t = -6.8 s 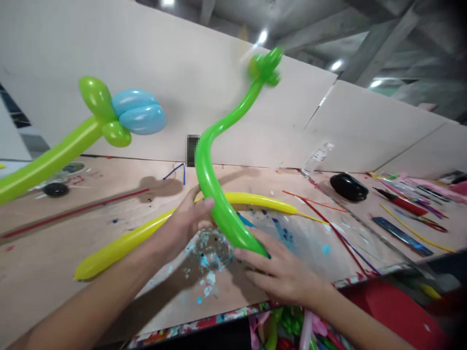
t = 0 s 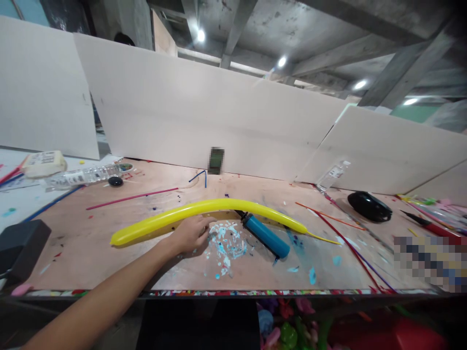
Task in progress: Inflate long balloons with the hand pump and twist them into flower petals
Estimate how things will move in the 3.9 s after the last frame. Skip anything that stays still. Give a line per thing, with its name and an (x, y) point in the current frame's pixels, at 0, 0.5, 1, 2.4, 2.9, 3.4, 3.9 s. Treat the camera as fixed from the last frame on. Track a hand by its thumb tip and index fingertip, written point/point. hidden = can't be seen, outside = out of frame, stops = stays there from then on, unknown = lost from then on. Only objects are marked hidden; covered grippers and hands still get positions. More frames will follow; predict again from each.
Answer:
long yellow balloon: (212, 205) (212, 205) (212, 205) (213, 206) (219, 208) stops
left hand: (208, 230)/(216, 222) (208, 231)/(216, 224) (207, 230)/(216, 224) (195, 217)/(193, 206) (200, 220)/(196, 210) stops

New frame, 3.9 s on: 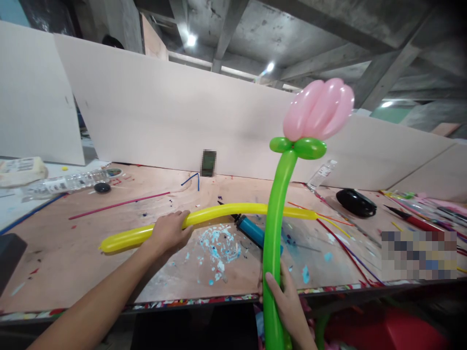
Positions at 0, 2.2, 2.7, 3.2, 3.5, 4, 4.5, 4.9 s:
long yellow balloon: (212, 212) (215, 205) (208, 203) (222, 194) (225, 188) (258, 191) (260, 201) (263, 201)
left hand: (193, 226)/(190, 215) (184, 213)/(185, 199) (178, 214)/(176, 201) (192, 204)/(189, 196) (202, 195)/(204, 184) (221, 199)/(217, 190) (220, 200)/(222, 190) (224, 204)/(221, 197)

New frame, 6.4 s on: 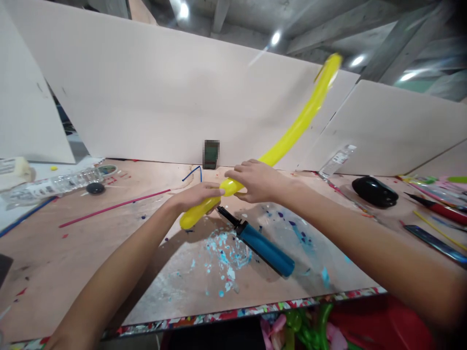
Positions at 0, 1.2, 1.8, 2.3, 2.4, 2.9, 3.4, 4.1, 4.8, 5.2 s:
long yellow balloon: (276, 154) (228, 235) (233, 240) (236, 240) (237, 240) (244, 246) (245, 240) (248, 249) (206, 181) (288, 208)
left hand: (225, 192)/(224, 200) (189, 170)/(209, 160) (195, 179)/(217, 157) (212, 188)/(227, 165) (216, 187)/(228, 166) (235, 189)/(236, 189) (216, 183)/(232, 159) (218, 181)/(228, 172) (196, 159)/(198, 162) (204, 164)/(209, 166)
right hand: (236, 193)/(228, 181) (214, 188)/(206, 201) (228, 199)/(211, 221) (231, 205)/(216, 219) (229, 203)/(216, 217) (226, 209)/(222, 223) (252, 208)/(230, 241) (228, 215)/(223, 231) (216, 193)/(219, 184) (225, 197)/(230, 179)

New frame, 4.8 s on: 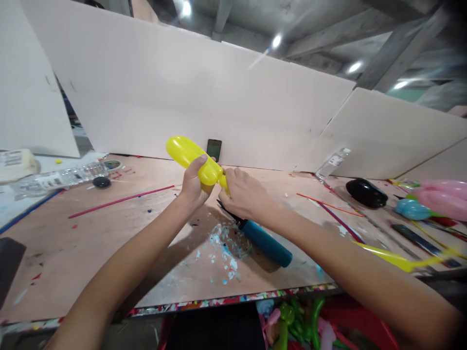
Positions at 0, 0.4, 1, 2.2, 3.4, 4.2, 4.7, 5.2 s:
long yellow balloon: (215, 175) (290, 200) (265, 226) (241, 231) (229, 222) (221, 219) (224, 216) (219, 220)
left hand: (208, 154)/(209, 157) (215, 159)/(218, 161) (223, 175)/(227, 172) (204, 168)/(221, 155) (214, 167)/(225, 164) (202, 154)/(208, 159) (221, 160)/(222, 165) (223, 161)/(223, 166)
right hand: (224, 187)/(226, 178) (231, 191)/(236, 174) (231, 199)/(236, 187) (223, 208)/(219, 204) (219, 173)/(213, 180) (202, 180)/(203, 172) (216, 174)/(215, 178) (222, 173)/(221, 178)

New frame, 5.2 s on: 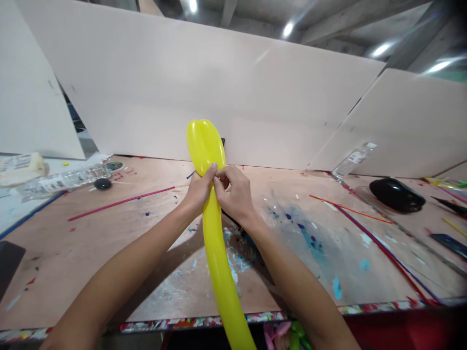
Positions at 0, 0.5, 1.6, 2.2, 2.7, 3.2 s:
long yellow balloon: (213, 231) (207, 227) (195, 227) (185, 228) (186, 229) (190, 229)
left hand: (218, 163)/(220, 169) (210, 157)/(222, 166) unknown
right hand: (217, 177)/(216, 182) (222, 173)/(221, 177) (223, 178)/(220, 177) (225, 180)/(220, 179) (226, 178)/(221, 176) (227, 173)/(224, 171)

